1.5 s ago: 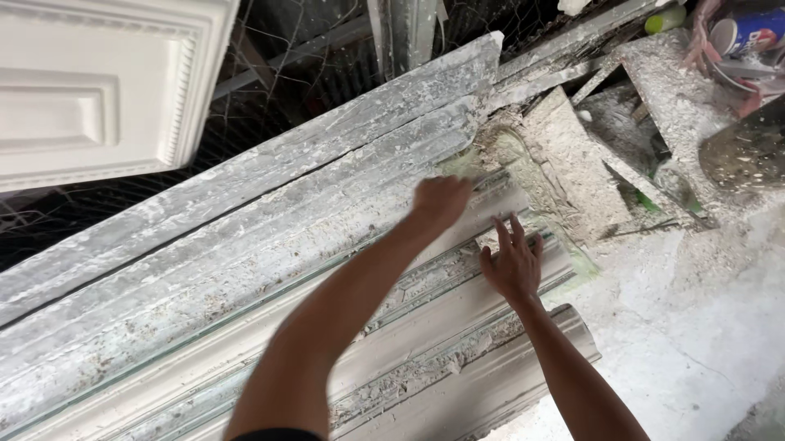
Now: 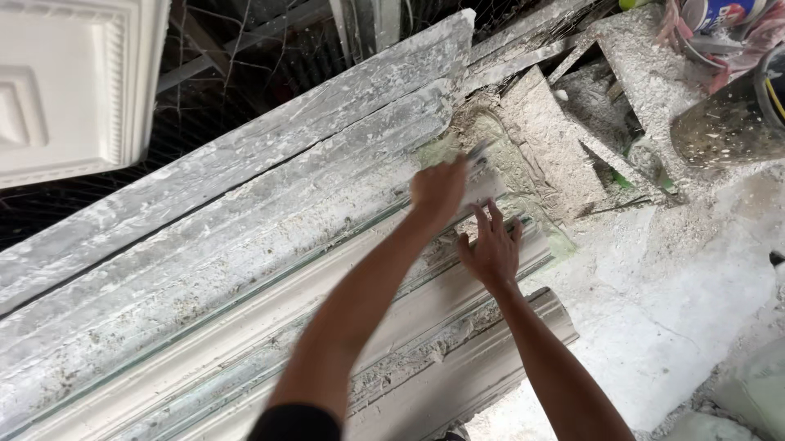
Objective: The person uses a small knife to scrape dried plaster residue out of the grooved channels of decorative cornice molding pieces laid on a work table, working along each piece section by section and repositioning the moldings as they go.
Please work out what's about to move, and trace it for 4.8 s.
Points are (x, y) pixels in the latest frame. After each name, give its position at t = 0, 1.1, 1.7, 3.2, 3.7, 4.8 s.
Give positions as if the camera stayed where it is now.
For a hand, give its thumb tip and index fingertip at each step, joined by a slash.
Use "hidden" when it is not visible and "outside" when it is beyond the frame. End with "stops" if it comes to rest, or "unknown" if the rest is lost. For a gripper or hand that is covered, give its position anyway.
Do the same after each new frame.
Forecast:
small scraper knife with purple handle: (472, 157) outside outside outside outside outside
left hand: (454, 175)/(452, 168) outside outside outside outside outside
right hand: (467, 235)/(476, 206) outside/(163, 439) outside outside outside outside

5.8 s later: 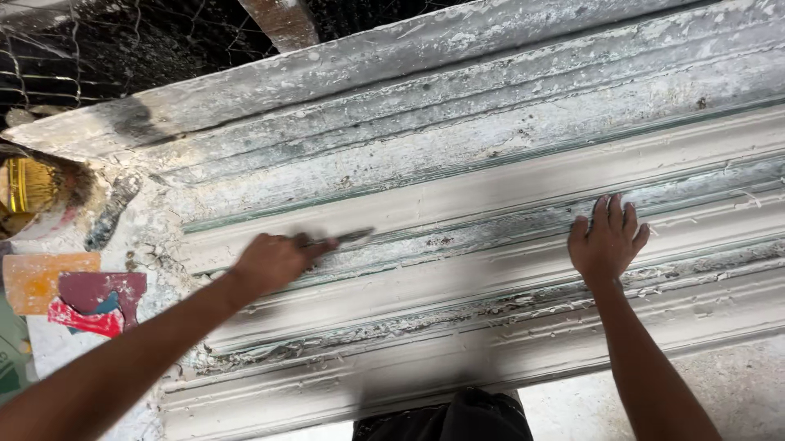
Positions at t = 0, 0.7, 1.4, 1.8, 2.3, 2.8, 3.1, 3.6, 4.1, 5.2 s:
small scraper knife with purple handle: (334, 243) (444, 217) (508, 192) (513, 184) (548, 190) (602, 176) (532, 197) (568, 187) (609, 173) (690, 170)
left hand: (307, 260)/(342, 237) (428, 228)/(444, 210) (493, 192)/(492, 190) (493, 194)/(498, 178) (516, 200)/(537, 181) (577, 189)/(582, 174) (521, 214)/(538, 189) (558, 196)/(579, 175) (591, 184)/(615, 162) (676, 178)/(702, 157)
right hand: (582, 216)/(603, 199) (579, 214)/(599, 196) (559, 219)/(580, 196) (710, 180)/(732, 160) (710, 185)/(731, 163) (712, 188)/(732, 165) (710, 189)/(735, 167) (711, 190)/(730, 170) outside outside

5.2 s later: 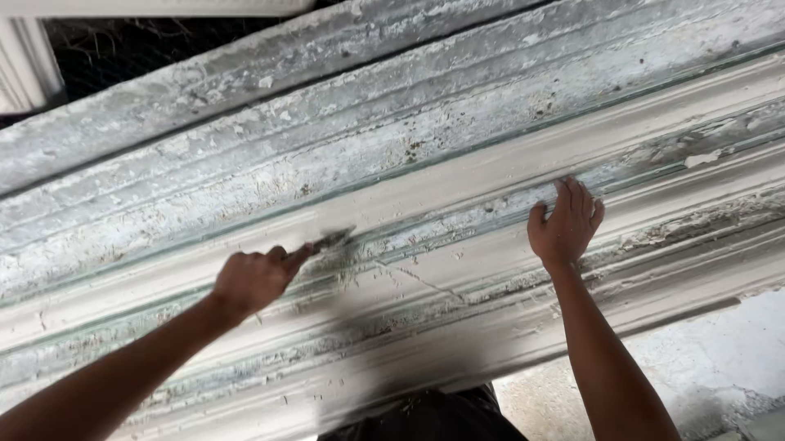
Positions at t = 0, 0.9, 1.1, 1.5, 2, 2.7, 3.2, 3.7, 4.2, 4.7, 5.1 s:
small scraper knife with purple handle: (316, 247) (455, 195) (411, 212) (458, 197) (469, 197) (558, 165) (591, 167) (572, 164) (451, 302) outside outside
left hand: (302, 257)/(329, 233) (427, 211)/(446, 191) (407, 221)/(420, 198) (442, 215)/(458, 196) (460, 208)/(477, 186) (534, 178)/(556, 158) (567, 181)/(584, 159) (555, 185)/(560, 162) (465, 325)/(439, 309) outside outside
right hand: (542, 204)/(558, 184) (554, 203)/(574, 180) (642, 170)/(662, 144) (651, 162)/(671, 132) (647, 164)/(673, 133) (644, 161)/(672, 131) (649, 158)/(675, 130) (662, 159)/(680, 130) (619, 147)/(621, 131) (330, 347)/(342, 341) outside

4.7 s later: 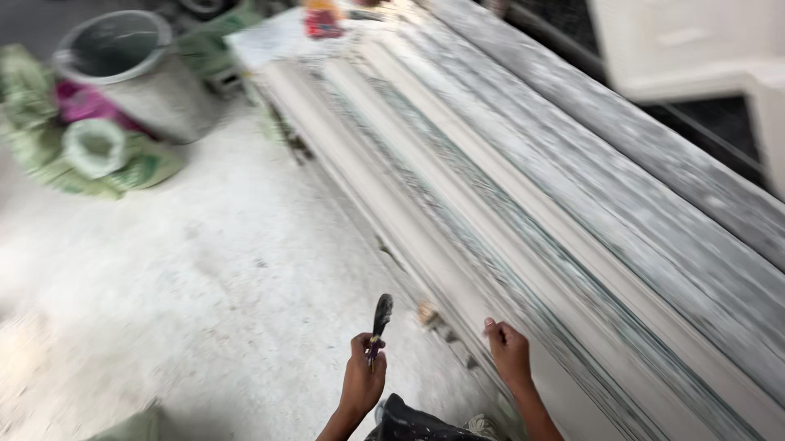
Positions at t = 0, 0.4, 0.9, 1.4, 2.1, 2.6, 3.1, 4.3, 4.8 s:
small scraper knife with purple handle: (378, 328) (302, 330) (321, 198) (382, 121) (374, 112) (398, 126) (405, 130) (378, 113) (391, 134)
left hand: (380, 352)/(370, 336) (303, 336)/(314, 342) (321, 199)/(328, 218) (365, 116)/(371, 100) (367, 117)/(367, 119) (365, 116)/(374, 105) (362, 127)/(368, 130) (356, 98)/(376, 105) (378, 123)/(390, 130)
right hand: (488, 324)/(487, 333) (380, 287)/(379, 280) (325, 221)/(329, 193) (383, 128)/(391, 123) (370, 112)/(376, 112) (393, 125)/(394, 137) (402, 124)/(403, 141) (431, 235)/(454, 236) (429, 234)/(454, 234)

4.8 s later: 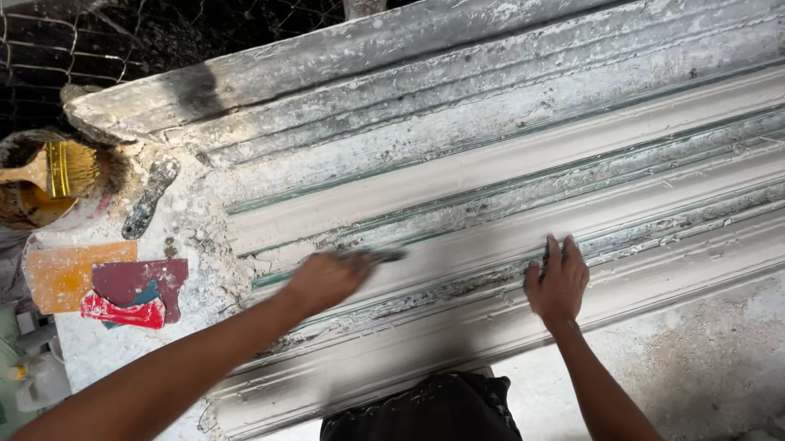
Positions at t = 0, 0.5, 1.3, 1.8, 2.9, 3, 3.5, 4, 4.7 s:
small scraper knife with purple handle: (374, 257) (457, 229) (371, 240) (513, 205) (650, 178) (687, 165) (584, 197) (540, 207) (599, 176)
left hand: (346, 270)/(367, 256) (440, 239)/(449, 229) (377, 246)/(365, 229) (493, 221)/(496, 207) (624, 191)/(641, 180) (665, 176)/(678, 165) (569, 211)/(614, 200) (521, 215)/(546, 196) (602, 180)/(584, 171)
right hand: (534, 263)/(552, 236) (536, 263)/(551, 234) (627, 226)/(648, 203) (644, 227)/(659, 200) (631, 232)/(650, 208) (644, 236)/(661, 210) (731, 199)/(762, 178) (738, 201)/(768, 176) (751, 198)/(774, 177)

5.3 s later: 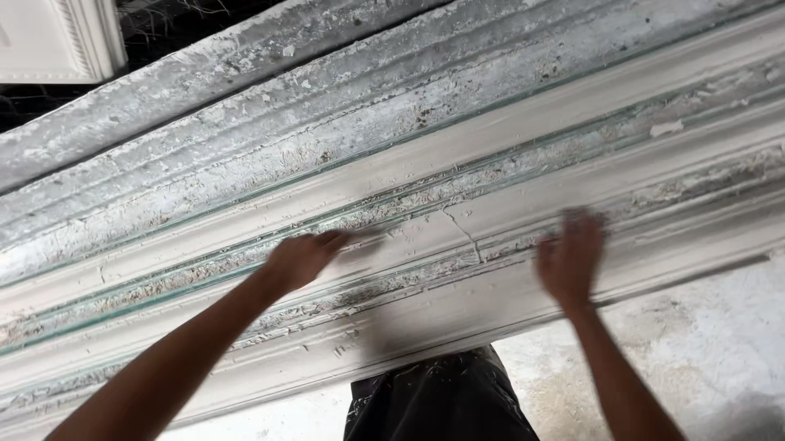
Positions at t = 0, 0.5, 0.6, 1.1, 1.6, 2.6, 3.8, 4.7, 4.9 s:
small scraper knife with purple handle: (351, 238) (467, 191) (433, 206) (582, 166) (401, 209) (606, 148) (635, 157) (703, 118) (638, 141)
left hand: (325, 254)/(345, 236) (443, 202)/(459, 185) (404, 222)/(423, 203) (560, 178)/(564, 170) (394, 222)/(388, 210) (581, 166)/(589, 151) (611, 179)/(608, 173) (679, 139)/(683, 120) (602, 165)/(627, 142)
right hand: (544, 237)/(568, 209) (585, 223)/(612, 197) (584, 223)/(610, 197) (586, 218)/(616, 191) (570, 225)/(601, 202) (750, 175)/(779, 144) (755, 173)/outside (763, 170)/outside (753, 176)/(781, 146)

